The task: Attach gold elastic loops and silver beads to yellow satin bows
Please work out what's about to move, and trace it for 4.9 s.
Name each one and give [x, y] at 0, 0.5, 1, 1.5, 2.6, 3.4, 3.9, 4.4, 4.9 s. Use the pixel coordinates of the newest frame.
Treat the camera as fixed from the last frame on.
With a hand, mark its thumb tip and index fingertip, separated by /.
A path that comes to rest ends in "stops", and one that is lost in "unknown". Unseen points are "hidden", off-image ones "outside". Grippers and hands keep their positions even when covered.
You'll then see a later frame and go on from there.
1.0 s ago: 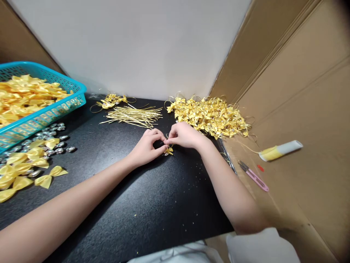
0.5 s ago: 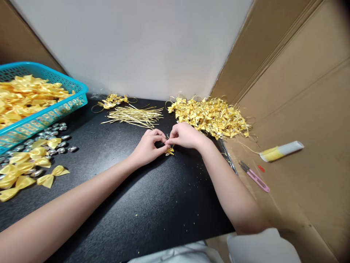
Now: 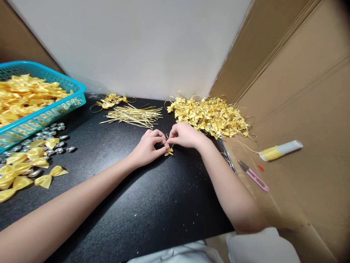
piece of gold elastic thread: [170, 142] [170, 143] [171, 143] [171, 141] [172, 139] [173, 137] stops
right hand: [169, 142]/[170, 144] [170, 141]/[170, 142] [169, 138]/[170, 140] [169, 137]/[172, 139] [171, 134]/[173, 136] [173, 131]/[176, 134] [171, 131]/[174, 133] stops

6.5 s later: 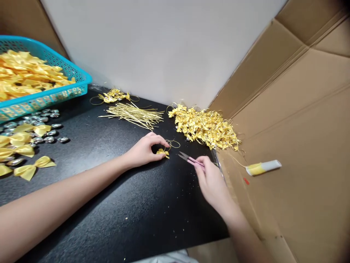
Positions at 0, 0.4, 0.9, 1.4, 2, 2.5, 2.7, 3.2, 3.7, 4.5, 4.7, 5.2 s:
yellow satin bow with silver bead: [163, 153] [162, 153] [162, 153] [163, 152] [162, 152] [162, 152] [166, 154] [165, 154] [168, 149] [172, 154] [171, 156] [170, 160]
pink thread snips: [191, 161] [174, 156] [174, 156] [175, 156] [175, 155] [175, 155] [197, 155] [238, 180] [241, 184] stops
left hand: [166, 154]/[169, 149] [164, 153]/[170, 149] [164, 154]/[170, 148] [164, 153]/[170, 149] [165, 154]/[169, 149] [165, 154]/[170, 148] [166, 150]/[169, 142] [165, 148]/[155, 155] [166, 146]/[163, 153] [167, 154]/[165, 160] [166, 155]/[163, 160] [168, 160]/[163, 165]
right hand: [198, 163]/[195, 165] [176, 156]/[178, 164] [175, 155]/[177, 164] [176, 155]/[178, 164] [176, 154]/[177, 163] [178, 154]/[178, 164] [201, 158]/[197, 163] [238, 180]/[238, 180] [171, 151]/[170, 154] [177, 157]/[177, 156] [174, 160]/[175, 161] [174, 160]/[172, 163]

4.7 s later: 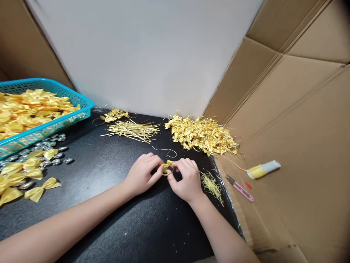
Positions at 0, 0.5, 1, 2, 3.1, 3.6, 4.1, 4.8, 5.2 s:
yellow satin bow with silver bead: [167, 167] [168, 170] [168, 171] [168, 169] [175, 177] [177, 178] [178, 179] stops
pink thread snips: [241, 188] [241, 188] [241, 188] [241, 188] [239, 187] [204, 185] [194, 183] [191, 184] [191, 184]
left hand: [163, 166]/[161, 171] [166, 171]/[161, 176] [164, 169]/[159, 175] [166, 166]/[161, 173] [175, 181]/[179, 173] [178, 184]/[183, 172] [179, 184]/[184, 171] stops
right hand: [171, 170]/[171, 171] [171, 171]/[170, 173] [170, 169]/[174, 178] [172, 168]/[173, 176] [238, 190]/[238, 184] [209, 186]/[206, 181] [194, 185]/[193, 181] [192, 186]/[190, 182] [191, 187]/[190, 183]

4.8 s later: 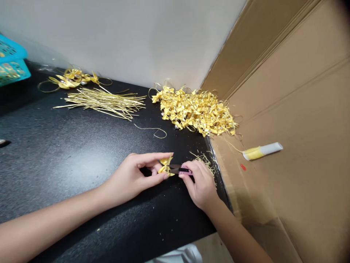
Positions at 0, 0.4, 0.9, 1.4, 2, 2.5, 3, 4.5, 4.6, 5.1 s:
yellow satin bow with silver bead: [166, 167] [166, 167] [167, 166] [167, 166] [167, 167] [167, 167] [169, 160] [169, 164] stops
pink thread snips: [182, 170] [181, 171] [183, 170] [181, 173] [180, 173] [189, 167] [191, 169] [181, 170] [181, 170] [189, 166]
left hand: [168, 174]/[173, 156] [167, 174]/[174, 158] [168, 174]/[174, 157] [168, 175]/[174, 158] [169, 175]/[174, 158] [167, 174]/[174, 159] [163, 169]/[174, 176] [169, 175]/[167, 184] [169, 175]/[167, 184] [169, 173]/[164, 183]
right hand: [182, 173]/[181, 167] [181, 173]/[180, 168] [183, 173]/[182, 168] [181, 174]/[179, 169] [182, 174]/[180, 170] [189, 170]/[186, 167] [189, 172]/[186, 166] [182, 173]/[180, 170] [182, 172]/[180, 170] [189, 168]/[186, 166]

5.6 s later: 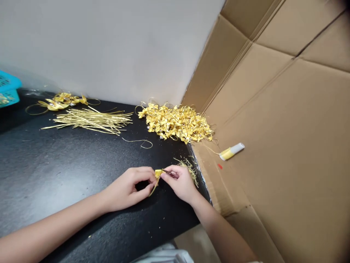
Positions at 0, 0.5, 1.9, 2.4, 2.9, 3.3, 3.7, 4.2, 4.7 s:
yellow satin bow with silver bead: [158, 175] [177, 154] hidden hidden hidden hidden hidden hidden hidden
pink thread snips: [170, 173] [195, 168] hidden [211, 167] [212, 174] stops
piece of gold elastic thread: [141, 142] [141, 142] [141, 142] [140, 144] [119, 140] [125, 139] [130, 144] [133, 148] [135, 154]
left hand: [154, 184]/[157, 190] [151, 176]/[156, 179] [145, 173]/[153, 165] [127, 152]/[127, 154] [107, 136]/[107, 140] [124, 144]/[127, 144] [125, 147]/[118, 159] [121, 139]/[132, 145] [135, 158]/[137, 160]
right hand: [162, 173]/[162, 174] [184, 162]/[183, 161] unknown

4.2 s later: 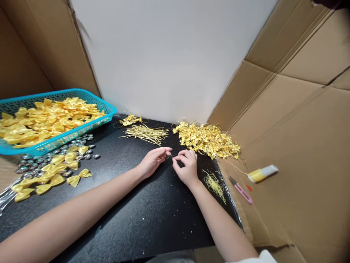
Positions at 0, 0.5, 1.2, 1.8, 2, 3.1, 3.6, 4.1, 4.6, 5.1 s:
left hand: [166, 148]/[171, 153] [174, 163]/[175, 166] [172, 158]/[171, 163] [172, 157]/[172, 155] [172, 158]/[172, 154] [173, 157]/[171, 162] [174, 158]/[172, 162] [172, 155]/[171, 159] [174, 159]/[172, 165] [174, 159]/[171, 166]
right hand: [175, 159]/[173, 162] [174, 161]/[172, 163] [172, 160]/[173, 160] [171, 161]/[173, 164] [171, 161]/[173, 163] [173, 159]/[175, 161] [173, 158]/[175, 162] [177, 156]/[178, 160] [179, 155]/[179, 159] [169, 164]/[170, 154]

